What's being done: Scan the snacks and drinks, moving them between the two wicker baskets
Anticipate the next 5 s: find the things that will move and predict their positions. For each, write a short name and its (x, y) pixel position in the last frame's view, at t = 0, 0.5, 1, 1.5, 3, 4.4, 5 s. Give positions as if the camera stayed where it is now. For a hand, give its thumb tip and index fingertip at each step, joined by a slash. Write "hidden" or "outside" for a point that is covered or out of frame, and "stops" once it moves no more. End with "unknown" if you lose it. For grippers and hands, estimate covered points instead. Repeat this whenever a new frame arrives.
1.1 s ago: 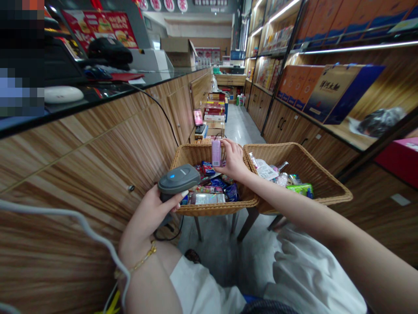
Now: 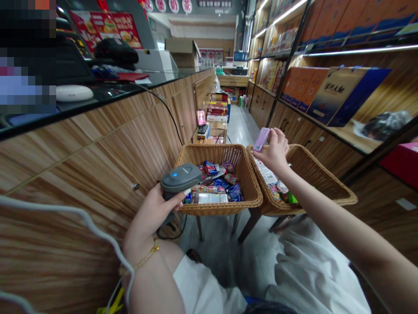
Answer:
small lilac box: (261, 140) (266, 161) stops
blue and red candy pack: (210, 168) (210, 168) (210, 168) (205, 167) (214, 161) (214, 160) (263, 146)
right hand: (252, 151)/(268, 128) (226, 162)/(219, 146) (208, 177)/(204, 164) (211, 170)/(211, 166) (223, 165)/(220, 161) (224, 163)/(222, 158) (267, 148)/(267, 144)

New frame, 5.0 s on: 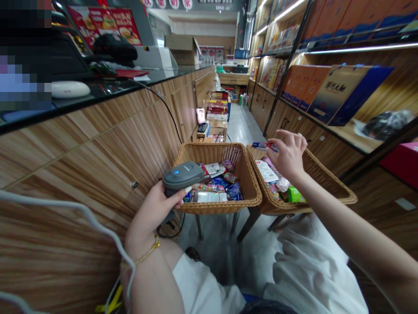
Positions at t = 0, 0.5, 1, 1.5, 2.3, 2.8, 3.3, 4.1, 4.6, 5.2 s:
gray handheld barcode scanner: (183, 177) (181, 177) (179, 177) (179, 178) (174, 175) stops
blue and red candy pack: (263, 145) (269, 166) (269, 166) (269, 166) (269, 166) (269, 166) hidden hidden hidden hidden
red snack packet with white label: (213, 169) (213, 169) (203, 170) (207, 168) (211, 160) (215, 154) (266, 163) stops
left hand: (192, 189)/(183, 190) (190, 190)/(182, 191) (187, 190)/(180, 189) (188, 189)/(181, 189) (185, 185)/(177, 190) (185, 185)/(177, 188) (184, 188)/(177, 189) stops
right hand: (267, 147)/(267, 143) (220, 165)/(221, 163) (198, 180)/(203, 172) (208, 172)/(220, 170) (222, 172)/(221, 169) (224, 165)/(224, 162) (268, 157)/(276, 145) (213, 174)/(211, 165) (209, 177)/(212, 166) (211, 181)/(212, 168)

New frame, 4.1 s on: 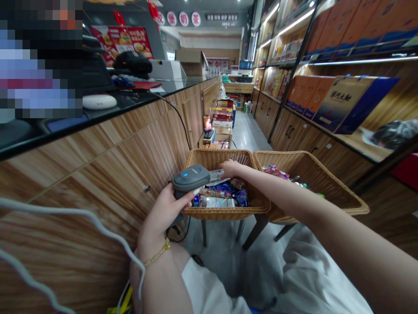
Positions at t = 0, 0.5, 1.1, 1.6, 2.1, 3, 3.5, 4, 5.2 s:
gray handheld barcode scanner: (191, 180) (189, 183) (189, 181) (196, 179) (198, 177) (204, 178) (201, 165) (192, 176) (198, 177)
clear snack pouch with white label: (216, 174) (212, 176) (213, 177) (223, 165) (228, 161) (310, 150) (300, 156) stops
green snack pouch with white back: (219, 181) (219, 181) (219, 181) (219, 181) (219, 181) (219, 181) (219, 181) (216, 178) (224, 165)
left hand: (200, 192)/(191, 190) (197, 194)/(189, 194) (198, 192)/(189, 192) (203, 191)/(196, 188) (208, 189)/(200, 190) (216, 191)/(203, 195) (215, 179)/(203, 181) (203, 187)/(196, 196) (207, 188)/(200, 190)
right hand: (221, 179)/(220, 171) (217, 182)/(220, 171) (219, 186)/(220, 174) (230, 177)/(225, 159) (233, 176)/(230, 156) (289, 161)/(302, 137) (239, 173)/(233, 166) (227, 182)/(220, 173) (233, 174)/(227, 158)

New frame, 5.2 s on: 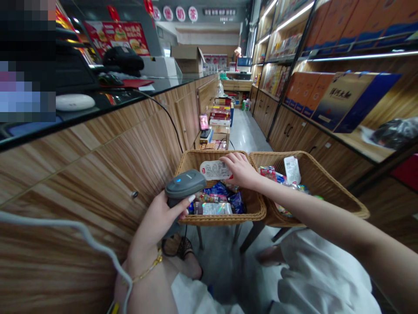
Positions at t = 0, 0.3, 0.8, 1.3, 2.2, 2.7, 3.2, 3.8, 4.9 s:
gray handheld barcode scanner: (185, 186) (186, 186) (183, 186) (184, 184) (184, 186) (185, 186) (185, 185) (185, 186) (169, 183)
green snack pouch with white back: (216, 170) (216, 169) (232, 161) (303, 178) stops
flat shiny silver box: (216, 208) (216, 208) (216, 208) (216, 208) (214, 186) (214, 184) (214, 185) (213, 189) (207, 159)
left hand: (195, 198)/(188, 200) (194, 198)/(188, 198) (193, 198)/(186, 201) (196, 198)/(188, 201) (196, 200)/(186, 208) (198, 200)/(187, 210) (198, 199)/(188, 210) (195, 199)/(187, 209) (184, 189)/(179, 193)
right hand: (227, 178)/(220, 161) (229, 181)/(221, 161) (244, 173)/(241, 152) (256, 175)/(249, 168) (218, 196)/(211, 178) (224, 193)/(223, 181) (219, 193)/(222, 183) (221, 193)/(220, 184) (221, 162)/(219, 158)

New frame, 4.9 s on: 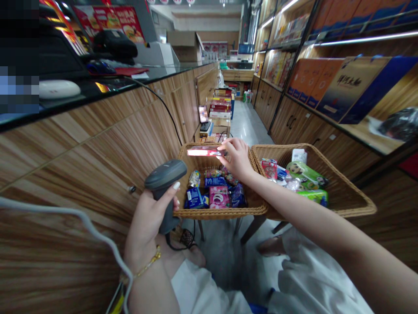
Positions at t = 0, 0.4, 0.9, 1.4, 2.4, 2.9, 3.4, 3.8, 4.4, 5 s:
gray handheld barcode scanner: (165, 177) (166, 177) (191, 180) (199, 180) (201, 181) (202, 181) (203, 183) stops
flat shiny silver box: (206, 152) (207, 151) (312, 158) (363, 179) stops
blue and purple candy stick: (237, 196) (237, 196) (237, 196) (237, 196) (240, 174) (237, 170) (241, 165) (242, 165) (242, 166) (309, 175)
left hand: (182, 183)/(177, 188) (183, 184)/(178, 187) (204, 191)/(199, 203) (213, 189)/(210, 197) (215, 190)/(212, 197) (216, 190)/(211, 198) (217, 193)/(210, 201) stops
right hand: (221, 155)/(219, 151) (223, 154)/(219, 150) (300, 153)/(301, 144) (246, 175)/(243, 169) (243, 180)/(239, 174) (250, 171)/(246, 164) (253, 167)/(250, 160) (254, 167)/(249, 160) (254, 167)/(250, 160) (289, 149)/(286, 140)

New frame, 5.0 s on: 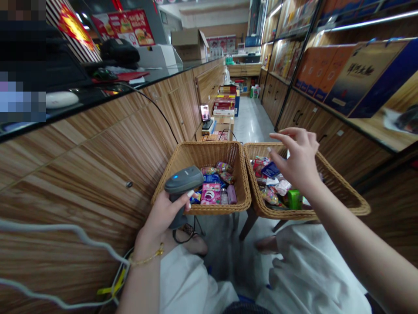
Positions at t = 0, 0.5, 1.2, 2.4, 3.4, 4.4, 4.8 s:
pink cartoon bear box: (210, 194) (210, 194) (212, 195) (213, 167) (216, 160) (223, 152) (270, 155)
right hand: (269, 149)/(267, 140) (218, 185)/(205, 185) (222, 196)/(211, 185) (209, 174)/(217, 167) (219, 165)/(216, 153) (225, 157)/(225, 146) (264, 140)/(272, 144)

